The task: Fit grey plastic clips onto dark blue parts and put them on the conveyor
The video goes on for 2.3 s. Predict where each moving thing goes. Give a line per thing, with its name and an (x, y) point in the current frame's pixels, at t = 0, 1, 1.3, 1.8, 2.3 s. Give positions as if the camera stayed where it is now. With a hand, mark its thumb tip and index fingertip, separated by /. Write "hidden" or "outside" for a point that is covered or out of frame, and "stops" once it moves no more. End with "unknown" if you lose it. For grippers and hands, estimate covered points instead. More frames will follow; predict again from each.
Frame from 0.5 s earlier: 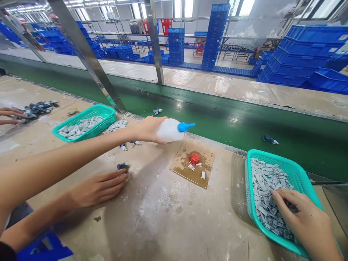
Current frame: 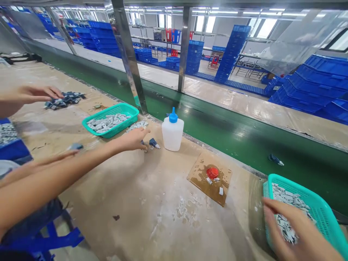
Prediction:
dark blue part with grey tip: (143, 175) (126, 184) (100, 183) (130, 150) (139, 155)
dark blue part with grey tip: (154, 144) (113, 150) (132, 150) (165, 167) (166, 169)
left hand: (150, 149)/(152, 133) (122, 196)/(130, 174) (90, 200)/(108, 171) (125, 162)/(137, 145) (140, 164)/(143, 149)
right hand: (265, 214)/(262, 204) (114, 150)/(108, 153) (125, 151)/(128, 141) (161, 158)/(160, 158) (164, 165)/(164, 159)

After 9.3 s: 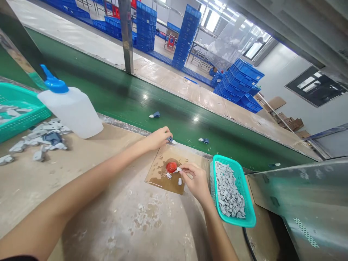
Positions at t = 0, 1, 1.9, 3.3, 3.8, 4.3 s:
dark blue part with grey tip: (170, 140) (164, 151) (165, 155) hidden hidden hidden
dark blue part with grey tip: hidden hidden hidden (146, 114) (146, 114) (149, 139)
small grey plastic clip: (179, 170) (177, 164) (170, 160) hidden hidden hidden
left hand: (168, 142)/(173, 141) (167, 155)/(167, 150) (173, 157)/(171, 152) unknown
right hand: (182, 171)/(178, 170) (180, 167)/(176, 169) (172, 168)/(166, 159) unknown

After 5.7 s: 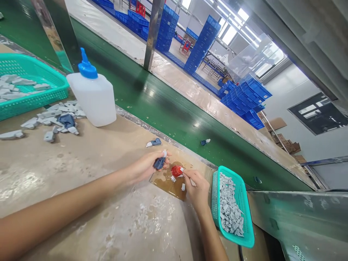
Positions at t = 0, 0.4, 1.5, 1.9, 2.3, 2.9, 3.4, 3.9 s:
dark blue part with grey tip: (160, 162) (171, 165) (174, 121) (174, 118) stops
dark blue part with grey tip: hidden hidden (198, 131) (198, 131) (197, 146) (191, 178) (172, 181) (168, 166)
small grey plastic clip: hidden hidden hidden hidden (221, 192) (190, 181) (182, 183) (184, 171)
left hand: (166, 153)/(170, 155) (169, 165)/(172, 159) (164, 124)/(166, 108) (178, 130)/(180, 118) (192, 141)/(195, 137) (195, 179)/(189, 175) (186, 184)/(179, 184) (170, 167)/(171, 155)
right hand: (186, 174)/(180, 174) (190, 173)/(185, 172) (226, 195)/(220, 187) (228, 190)/(227, 190) (224, 192)/(221, 191) (195, 187)/(190, 186) (186, 188)/(181, 188) (189, 174)/(181, 173)

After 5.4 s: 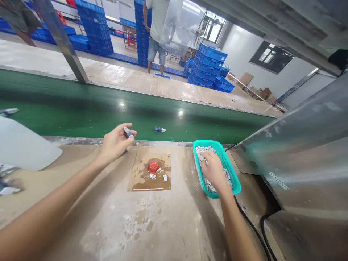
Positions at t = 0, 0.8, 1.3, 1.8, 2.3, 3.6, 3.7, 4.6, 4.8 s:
dark blue part with grey tip: (120, 153) (120, 153) (120, 153) (120, 153) (120, 153) (121, 152) (121, 152) (135, 173) (135, 174)
dark blue part with grey tip: (128, 133) (125, 153) hidden (69, 171) (50, 170) (122, 133) (72, 134) stops
small grey plastic clip: hidden (176, 163) (147, 173) (154, 165) (154, 165) hidden hidden hidden hidden
left hand: (136, 138)/(133, 125) (154, 150)/(156, 145) (152, 172)/(147, 170) (135, 161)/(137, 151) (141, 161)/(141, 152) (129, 142)/(127, 132) (126, 154)/(125, 143) (146, 177)/(140, 172) (147, 177)/(140, 173)
right hand: (203, 161)/(196, 156) (179, 162)/(173, 165) (155, 174)/(144, 180) (159, 166)/(154, 169) (160, 164)/(154, 168) (206, 162)/(204, 162) (205, 159)/(205, 158) (151, 179)/(139, 182) (150, 180)/(142, 186)

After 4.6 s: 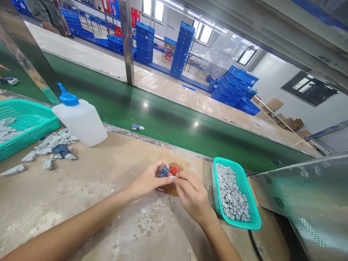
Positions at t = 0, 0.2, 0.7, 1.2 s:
small grey plastic clip: (172, 178) (170, 177) (177, 170) (177, 168)
left hand: (175, 178)/(168, 172) (175, 179)/(167, 173) (167, 168)/(167, 160) (166, 171)/(165, 165)
right hand: (179, 182)/(169, 181) (177, 182)/(169, 186) (182, 172)/(176, 173) (182, 171)/(176, 173)

